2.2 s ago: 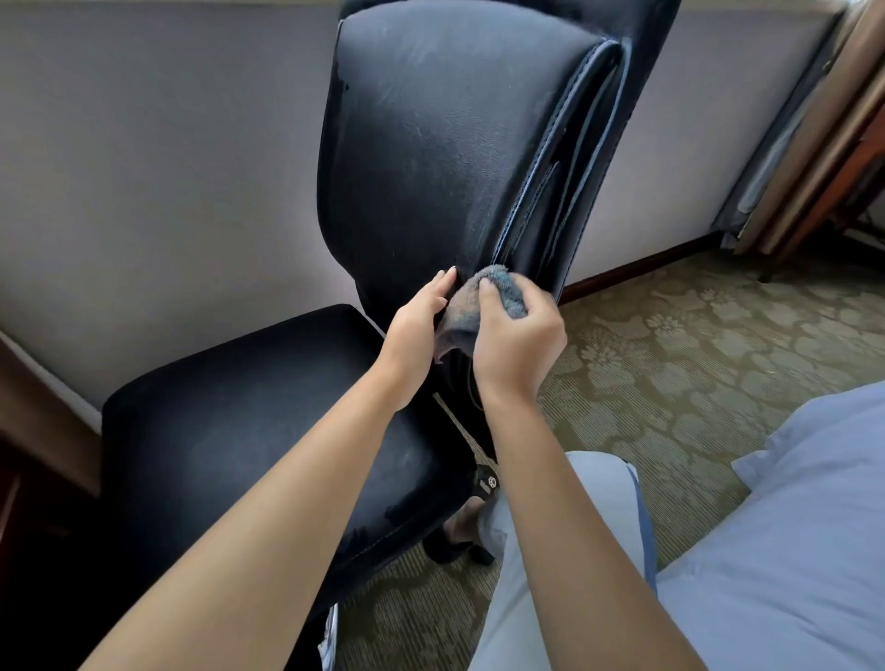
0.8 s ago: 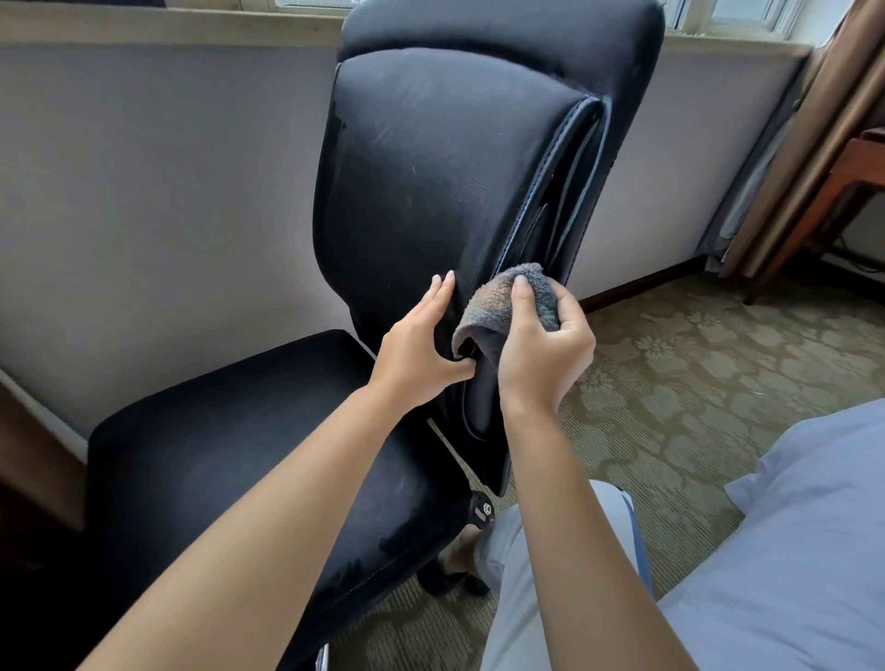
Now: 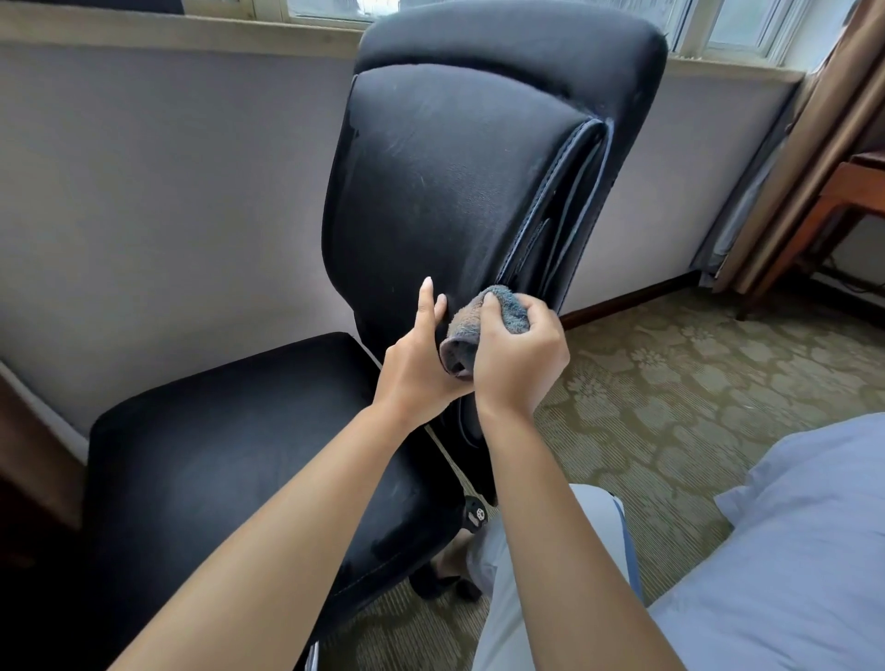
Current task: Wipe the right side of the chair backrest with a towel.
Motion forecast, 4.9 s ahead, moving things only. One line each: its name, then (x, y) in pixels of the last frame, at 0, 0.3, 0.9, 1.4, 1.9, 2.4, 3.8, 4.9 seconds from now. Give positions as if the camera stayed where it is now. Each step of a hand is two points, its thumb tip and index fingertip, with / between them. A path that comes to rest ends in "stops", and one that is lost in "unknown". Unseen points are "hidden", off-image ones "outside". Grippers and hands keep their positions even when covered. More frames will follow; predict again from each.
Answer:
gray towel: (480, 324) (496, 293) (488, 317) (497, 314) (505, 298) (502, 326) (501, 329) (501, 276)
left hand: (484, 374)/(424, 275) (474, 384)/(424, 279) (474, 395)/(430, 293) (458, 382)/(449, 313) (456, 296)/(453, 271) (483, 299)/(469, 255) (469, 300)/(470, 259) (453, 312)/(471, 276)
right hand: (495, 293)/(506, 295) (506, 273)/(523, 267) (498, 297)/(509, 291) (503, 289)/(518, 270) (516, 278)/(529, 257) (512, 310)/(519, 286) (505, 330)/(505, 297) (540, 246)/(544, 231)

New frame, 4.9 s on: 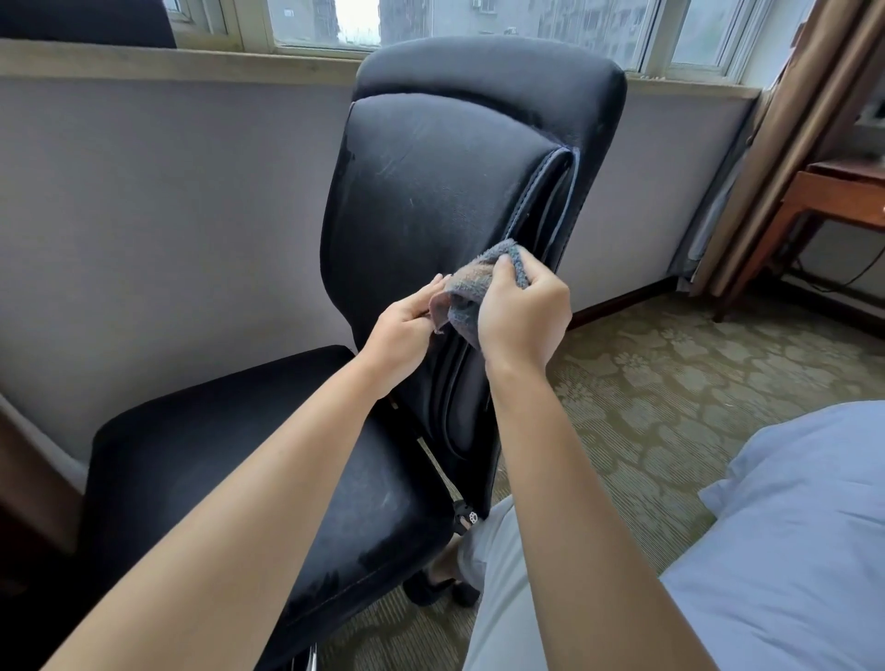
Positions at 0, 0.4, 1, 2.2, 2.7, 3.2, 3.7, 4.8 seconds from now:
gray towel: (478, 284) (484, 272) (457, 351) (472, 296) (463, 313) (457, 339) (494, 272) (500, 213)
left hand: (437, 318)/(453, 284) (439, 309)/(457, 283) (428, 303)/(450, 272) (428, 300)/(445, 279) (431, 306)/(445, 281) (428, 307)/(445, 270) (455, 322)/(463, 248) (492, 285)/(475, 214)
right hand: (512, 255)/(516, 242) (518, 241)/(527, 226) (479, 326)/(486, 304) (477, 285)/(480, 270) (470, 308)/(462, 302) (465, 317)/(459, 311) (516, 229)/(510, 210) (505, 195)/(535, 154)

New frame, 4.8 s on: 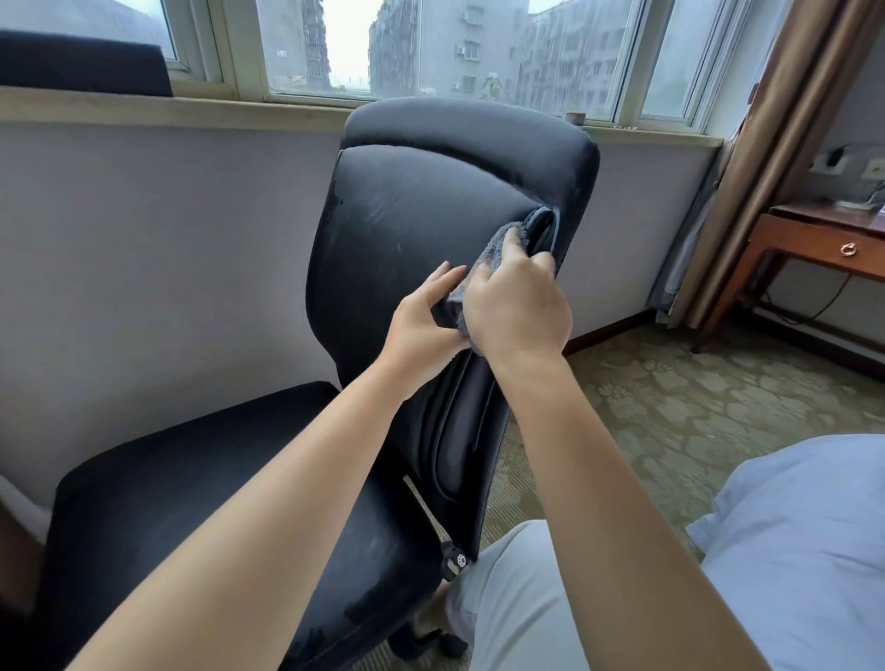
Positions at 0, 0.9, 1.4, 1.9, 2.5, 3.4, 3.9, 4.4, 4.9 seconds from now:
gray towel: (487, 267) (497, 239) (489, 251) (502, 245) (505, 263) (524, 277) (518, 271) (493, 352) (490, 362)
left hand: (480, 333)/(462, 265) (494, 324)/(468, 259) (489, 335)/(467, 260) (496, 326)/(485, 251) (480, 343)/(473, 254) (465, 348)/(477, 256) (465, 347)/(474, 260) (466, 340)/(466, 269) (468, 346)/(465, 260)
right hand: (492, 252)/(519, 213) (522, 212)/(540, 163) (515, 233)/(509, 226) (527, 221)/(537, 203) (529, 244)/(545, 204) (553, 267)/(549, 227) (544, 248)/(537, 222) (516, 336)/(506, 318) (501, 376)/(494, 340)

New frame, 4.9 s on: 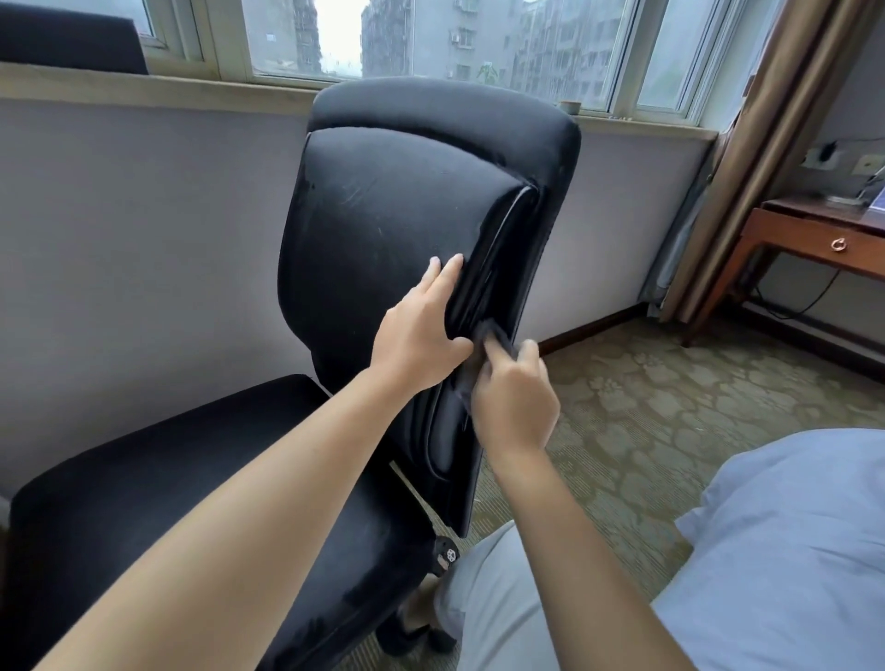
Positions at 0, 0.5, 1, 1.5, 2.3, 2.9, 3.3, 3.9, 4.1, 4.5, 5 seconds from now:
gray towel: (480, 357) (483, 341) (458, 429) (484, 363) (465, 414) (489, 367) (478, 336) (462, 317) (490, 286) (472, 323) (476, 345)
left hand: (458, 340)/(455, 250) (460, 331)/(445, 251) (450, 329)/(442, 256) (462, 347)/(431, 260) (447, 348)/(433, 267) (446, 364)/(432, 280) (445, 385)/(433, 295) (446, 388)/(432, 303) (441, 392)/(433, 302) (439, 397)/(425, 320) (425, 418)/(423, 339)
right hand: (492, 371)/(485, 334) (495, 321)/(495, 299) (470, 426)/(465, 412) (482, 350)/(486, 328) (474, 414)/(473, 396) (499, 352)/(495, 336) (490, 337)/(489, 319) (474, 309)/(471, 303) (514, 270)/(510, 261) (488, 313)/(490, 293) (490, 323)/(493, 304)

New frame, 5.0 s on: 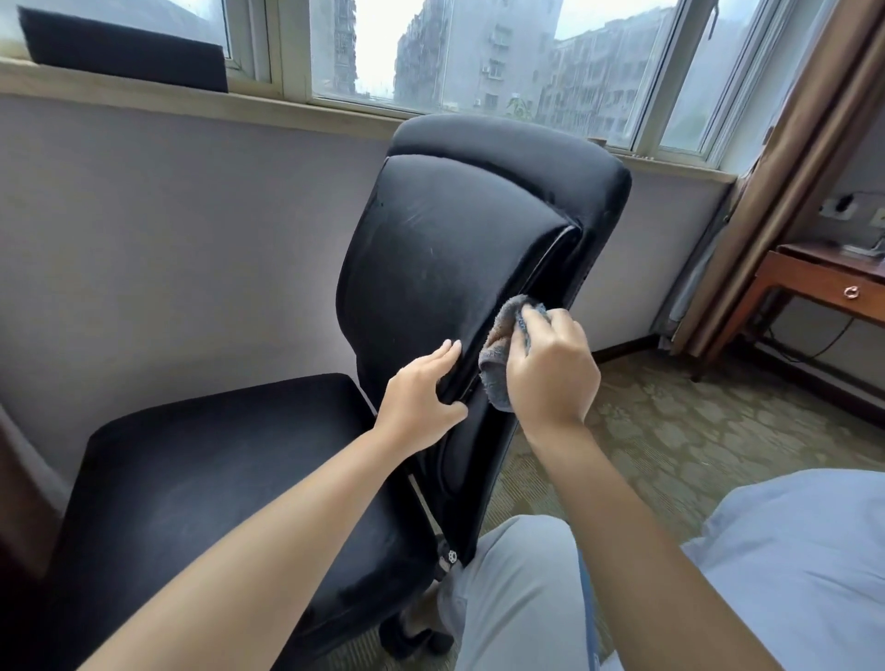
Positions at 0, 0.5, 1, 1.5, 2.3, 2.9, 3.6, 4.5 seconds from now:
gray towel: (506, 346) (468, 428) (494, 383) (469, 429) (440, 473) (451, 458) (465, 459) (503, 304)
left hand: (454, 409)/(457, 339) (451, 403)/(458, 335) (449, 396)/(456, 332) (452, 396)/(457, 332) (447, 395)/(456, 337) (461, 378)/(446, 322) (459, 409)/(445, 321) (469, 382)/(464, 299)
right hand: (521, 328)/(524, 311) (481, 437)/(465, 419) (516, 375)/(497, 357) (477, 433)/(467, 417) (458, 446)/(462, 452) (462, 438)/(470, 427) (480, 451)/(479, 437) (511, 306)/(505, 289)

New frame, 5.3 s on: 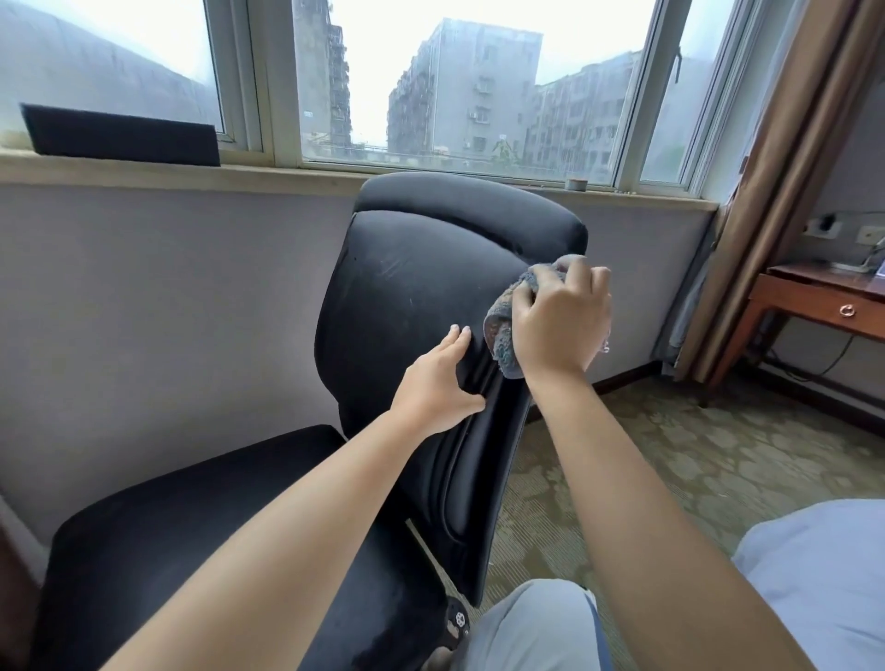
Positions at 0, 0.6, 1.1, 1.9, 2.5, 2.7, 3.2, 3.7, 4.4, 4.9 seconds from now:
gray towel: (514, 315) (510, 326) (515, 330) (504, 328) (507, 315) (501, 317) (498, 287) (497, 276) (500, 281) (508, 295)
left hand: (475, 396)/(469, 317) (479, 395)/(464, 323) (477, 409)/(461, 335) (476, 319)/(483, 286) (508, 319)/(502, 276) (491, 317)/(495, 278) (479, 293)/(504, 244) (514, 251)/(510, 229) (512, 260)/(517, 239) (522, 280)/(536, 262)
right hand: (535, 288)/(535, 281) (542, 282)/(540, 285) (534, 267)/(544, 270) (540, 311)/(541, 303) (549, 340)/(534, 296) (547, 338)/(535, 304) (489, 351)/(539, 308) (493, 347)/(537, 310) (486, 355)/(517, 326) (489, 362)/(513, 331)

